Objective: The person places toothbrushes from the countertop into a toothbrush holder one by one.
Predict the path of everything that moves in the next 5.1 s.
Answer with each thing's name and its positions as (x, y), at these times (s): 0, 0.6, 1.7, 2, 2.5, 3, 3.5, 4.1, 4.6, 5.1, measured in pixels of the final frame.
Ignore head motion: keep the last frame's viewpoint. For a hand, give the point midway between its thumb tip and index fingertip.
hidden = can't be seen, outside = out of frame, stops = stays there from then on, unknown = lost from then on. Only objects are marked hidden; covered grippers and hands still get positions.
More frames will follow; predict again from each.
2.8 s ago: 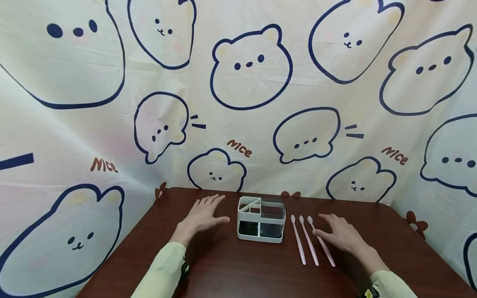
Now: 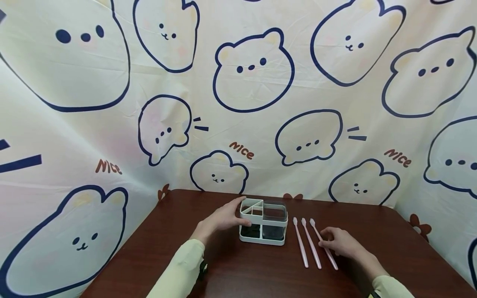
pink toothbrush: (324, 243) (323, 244) (321, 228) (318, 224) (313, 212) (308, 203) (300, 195) (290, 187) (282, 184) (274, 184)
right hand: (315, 240) (314, 242) (313, 224) (310, 220) (306, 210) (301, 202) (293, 195) (284, 186) (275, 184) (267, 183)

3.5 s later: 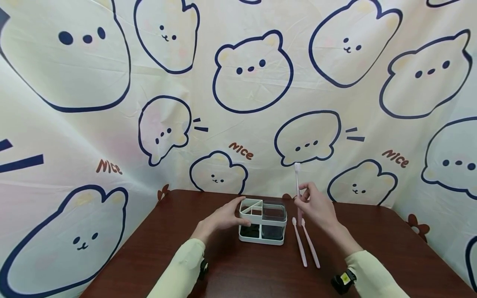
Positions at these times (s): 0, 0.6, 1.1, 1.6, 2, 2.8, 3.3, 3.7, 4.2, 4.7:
pink toothbrush: (299, 195) (289, 187) (281, 184) (274, 184) (269, 186) (265, 192) (263, 201) (261, 208) stops
right hand: (292, 195) (283, 186) (274, 184) (266, 183) (262, 186) (258, 191) (256, 199) (255, 205) (256, 209) (264, 209)

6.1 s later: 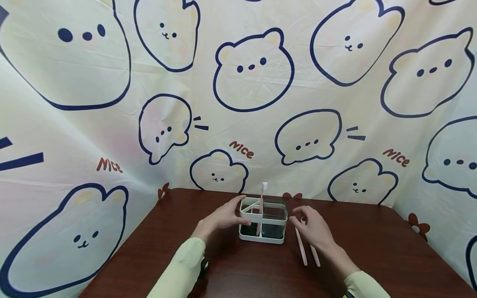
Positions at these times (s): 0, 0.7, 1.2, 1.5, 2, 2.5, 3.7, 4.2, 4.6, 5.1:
pink toothbrush: (312, 247) (312, 247) (312, 247) (312, 247) (310, 241) (310, 241) (308, 230) (306, 220) (304, 215) (299, 207)
right hand: (287, 215) (295, 224) (300, 233) (302, 237) (304, 243) (304, 247) (303, 234) (300, 225) (299, 221) (295, 214)

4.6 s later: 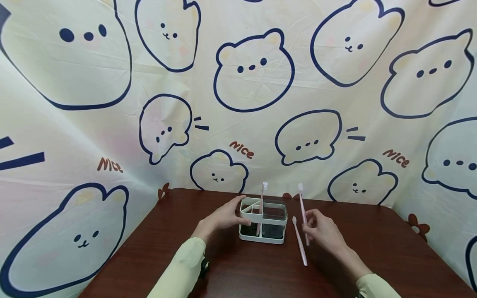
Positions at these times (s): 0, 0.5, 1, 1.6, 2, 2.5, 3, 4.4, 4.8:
pink toothbrush: (304, 214) (300, 207) (297, 200) (290, 192) (285, 188) (279, 186) (270, 186) (263, 204) (261, 210)
right hand: (299, 221) (295, 214) (291, 204) (284, 196) (279, 193) (272, 191) (264, 190) (257, 206) (257, 210)

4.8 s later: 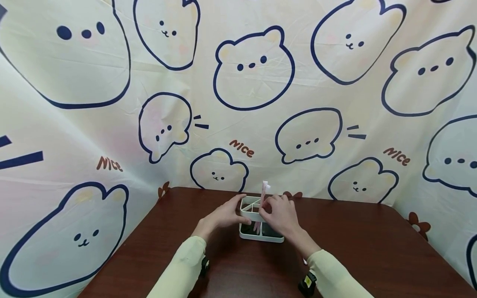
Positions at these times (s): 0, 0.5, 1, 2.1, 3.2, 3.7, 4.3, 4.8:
pink toothbrush: (305, 261) (305, 261) (305, 261) (305, 261) (305, 261) (305, 261) (299, 238) (300, 239)
right hand: (257, 209) (258, 210) (269, 212) (287, 216) (292, 230) (293, 235) (293, 242) (292, 243)

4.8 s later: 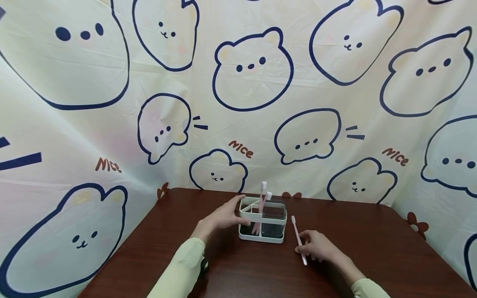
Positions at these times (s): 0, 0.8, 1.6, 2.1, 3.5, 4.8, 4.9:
pink toothbrush: (299, 240) (301, 229) (300, 214) (299, 206) (279, 189) (261, 200) (260, 200)
right hand: (291, 244) (295, 233) (295, 217) (292, 213) (270, 196) (254, 203) (254, 204)

